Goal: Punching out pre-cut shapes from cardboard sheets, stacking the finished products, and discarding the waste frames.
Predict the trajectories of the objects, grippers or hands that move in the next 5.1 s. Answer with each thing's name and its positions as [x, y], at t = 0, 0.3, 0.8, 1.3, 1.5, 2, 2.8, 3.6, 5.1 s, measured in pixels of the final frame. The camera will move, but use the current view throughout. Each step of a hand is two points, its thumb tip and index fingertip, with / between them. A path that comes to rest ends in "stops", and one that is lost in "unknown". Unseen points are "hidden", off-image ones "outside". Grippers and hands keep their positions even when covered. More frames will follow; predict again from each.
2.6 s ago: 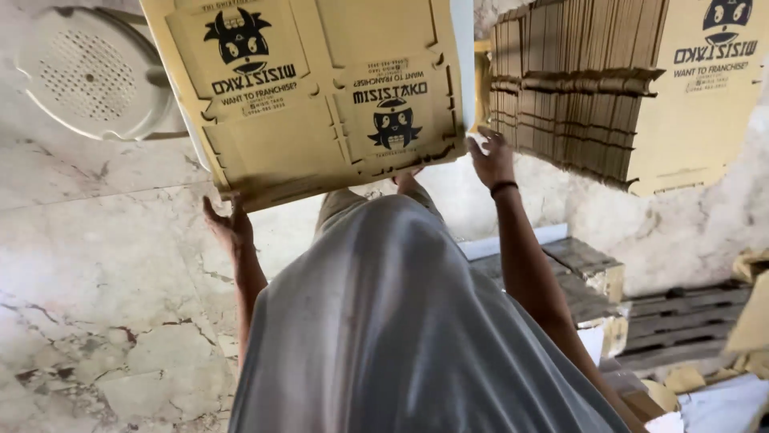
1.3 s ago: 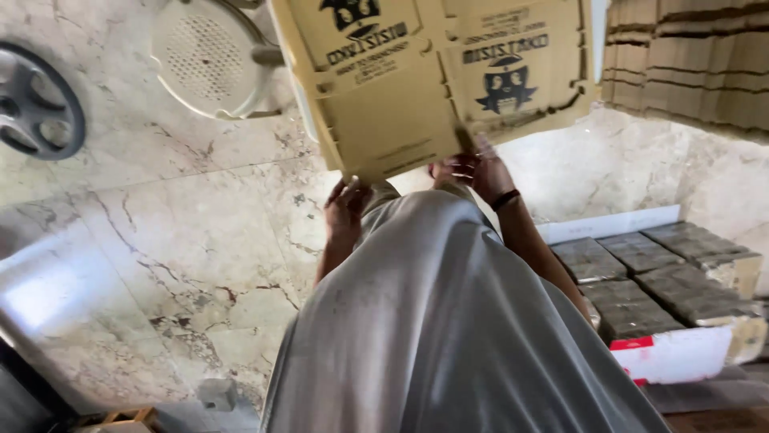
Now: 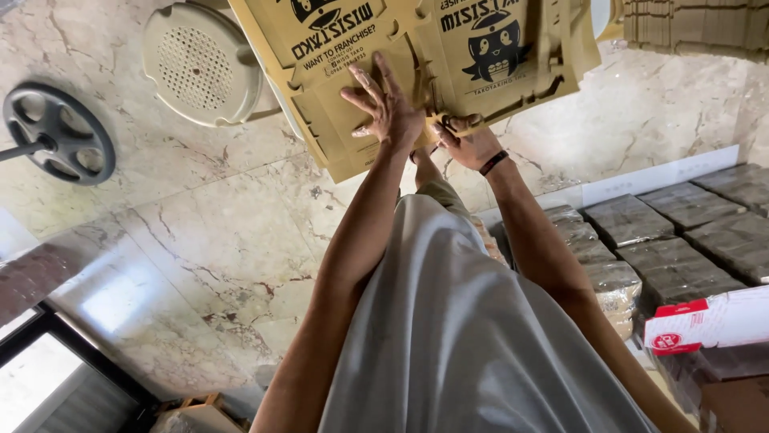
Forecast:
large die-cut cardboard sheet / outer frame: [408, 42] [405, 30] [406, 28] [396, 25] [397, 17] [395, 11] [407, 13] outside [414, 4]
left hand: [435, 90]/[374, 58] [415, 105]/[396, 56] [438, 96]/[476, 94] [430, 102]/[436, 99] [425, 105]/[428, 103] [426, 100]/[429, 100] [428, 115]/[393, 47] [417, 117]/[397, 48] [419, 117]/[417, 48]
right hand: [440, 133]/[441, 134] [442, 127]/[438, 125] [440, 123]/[439, 130] [430, 114]/[443, 119] [426, 119]/[436, 116] [428, 109]/[427, 114] [439, 100]/[445, 102] [423, 103]/[425, 117] [427, 111]/[427, 138]

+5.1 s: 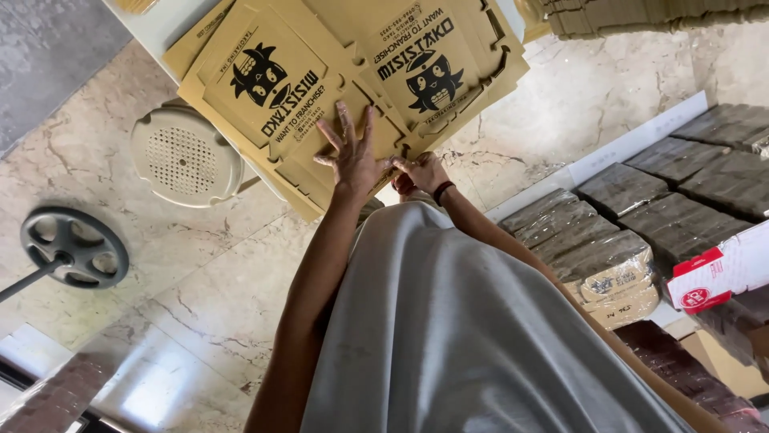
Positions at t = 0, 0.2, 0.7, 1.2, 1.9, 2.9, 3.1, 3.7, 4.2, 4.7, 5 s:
large die-cut cardboard sheet / outer frame: [354, 72] [355, 79] [346, 96] [320, 128] [310, 132] [306, 124] [302, 118] [295, 111] [301, 121] [334, 119] [339, 113]
left hand: [386, 162]/[367, 106] [386, 163]/[372, 117] [351, 162]/[363, 109] [340, 186]/[378, 173] [331, 189]/[366, 160] [324, 193]/[364, 169] [316, 183]/[360, 174] [320, 187]/[362, 170] [314, 183]/[340, 182] [326, 177]/[350, 164] [356, 230]/[352, 190]
right hand: [392, 155]/[399, 177] [387, 167]/[393, 187] [362, 188]/[367, 202] [352, 200]/[357, 215] [329, 217]/[324, 229] [325, 196]/[313, 215] [328, 197]/[328, 216] [323, 202]/[312, 223] [312, 209]/[319, 210] [373, 252]/[374, 248] [457, 263]/[460, 262]

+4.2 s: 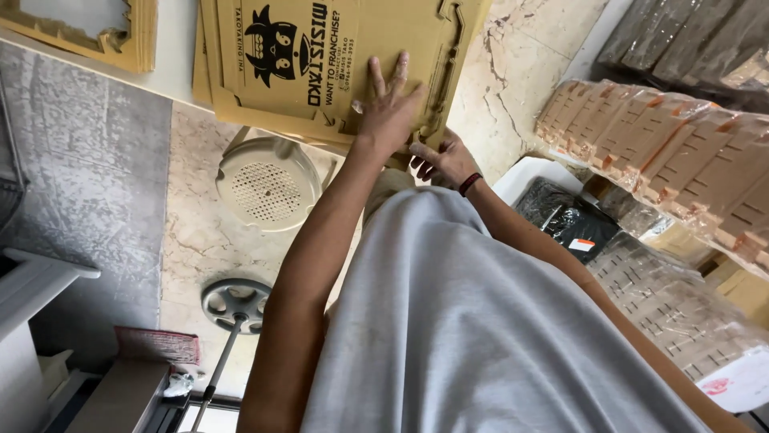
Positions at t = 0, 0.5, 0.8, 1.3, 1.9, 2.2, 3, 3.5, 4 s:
large die-cut cardboard sheet / outer frame: [348, 58] [378, 32] [379, 21] outside outside outside outside outside outside
left hand: [396, 119]/[421, 101] [404, 103]/[420, 74] [463, 143]/[437, 102] [478, 75]/[444, 44] outside outside outside [359, 130]/[311, 99] [355, 146]/[308, 106]
right hand: [410, 146]/[415, 146] [489, 161]/[486, 158] [585, 124]/[586, 122] [580, 39]/[582, 32] outside outside outside outside outside

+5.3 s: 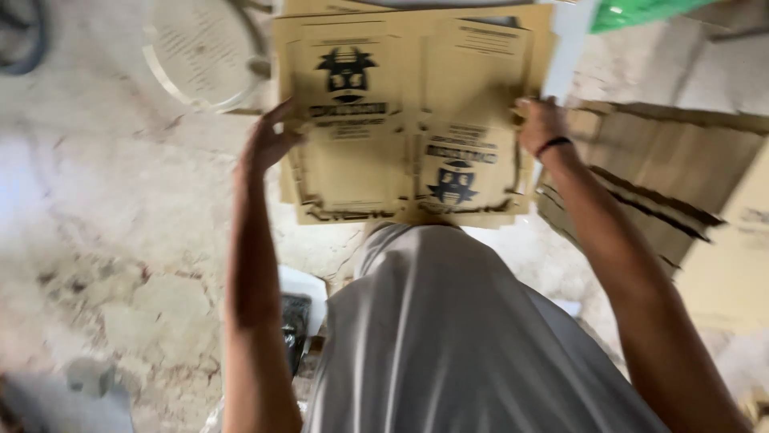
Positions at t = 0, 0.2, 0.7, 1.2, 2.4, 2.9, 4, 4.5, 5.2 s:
large die-cut cardboard sheet / outer frame: [415, 114] [406, 114] [404, 116] [410, 122] [427, 123] outside outside outside outside
left hand: [305, 135]/[299, 101] [294, 142]/[303, 115] [298, 131]/[299, 116] [277, 126]/[275, 116] [287, 125]/[300, 109] outside outside outside [309, 220]/[286, 201]
right hand: [526, 127]/[518, 103] [524, 128]/[518, 106] [522, 123]/[520, 104] [535, 113]/[529, 103] [560, 114]/[557, 98] outside outside unknown

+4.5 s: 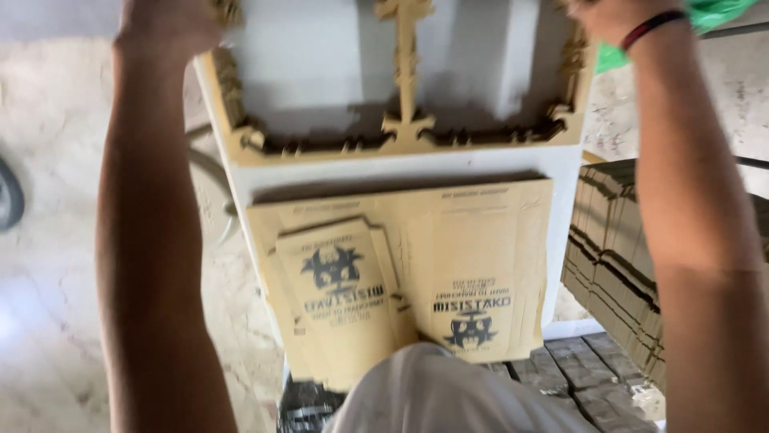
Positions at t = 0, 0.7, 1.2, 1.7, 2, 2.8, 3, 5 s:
large die-cut cardboard sheet / outer frame: [404, 42] [364, 18] stops
printed cardboard box blank: [342, 303] [342, 303] [352, 289] [347, 280] [350, 290] [354, 316] [387, 329] outside
left hand: [196, 35]/[196, 5] [328, 413]/[299, 401] [347, 406]/[322, 393] [343, 389]/[328, 377] [346, 405]/[336, 394] [329, 412]/[326, 389] [336, 420]/[340, 405] outside

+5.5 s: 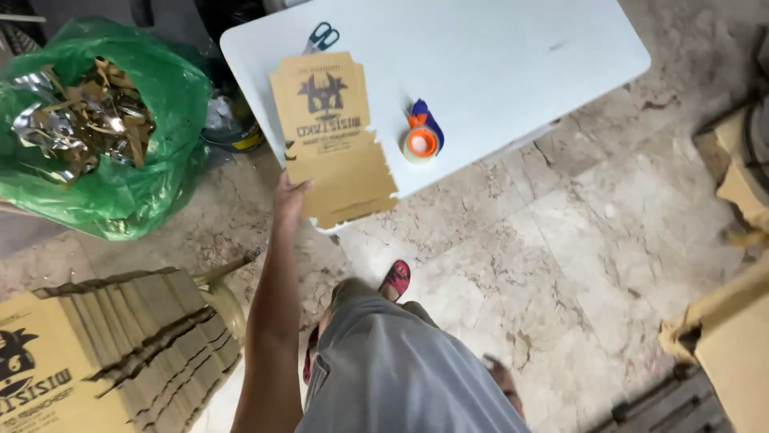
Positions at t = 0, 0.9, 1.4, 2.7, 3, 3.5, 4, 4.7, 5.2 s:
printed cardboard box blank: [339, 168] [353, 128] [353, 128] [342, 195] [298, 194] [267, 238] [185, 131] [53, 59] outside
printed cardboard box blank: [320, 106] [320, 106] [320, 106] [342, 175] [299, 185] [268, 244] [204, 145] [46, 57] outside
teal-handled scissors: [320, 41] [331, 45] [471, 16] [476, 39] [476, 39] [476, 39] [476, 39] hidden hidden
orange and blue tape dispenser: [422, 135] [508, 90] [541, 60] [541, 60] [541, 60] [541, 60] [541, 60] hidden hidden
left hand: [316, 184]/[300, 168] [323, 70]/[325, 57] [453, 44]/[455, 37] [321, 205]/[327, 216] [256, 215]/[268, 216] [212, 250]/[215, 238] outside [34, 88]/[41, 61] outside
right hand: [501, 325]/[512, 312] [496, 114]/[494, 89] [468, 83]/[471, 53] [359, 168]/[361, 166] [330, 167]/[327, 157] [286, 188]/[285, 191] [202, 89]/[195, 92] [117, 23]/[113, 65] [33, 51]/[41, 61]

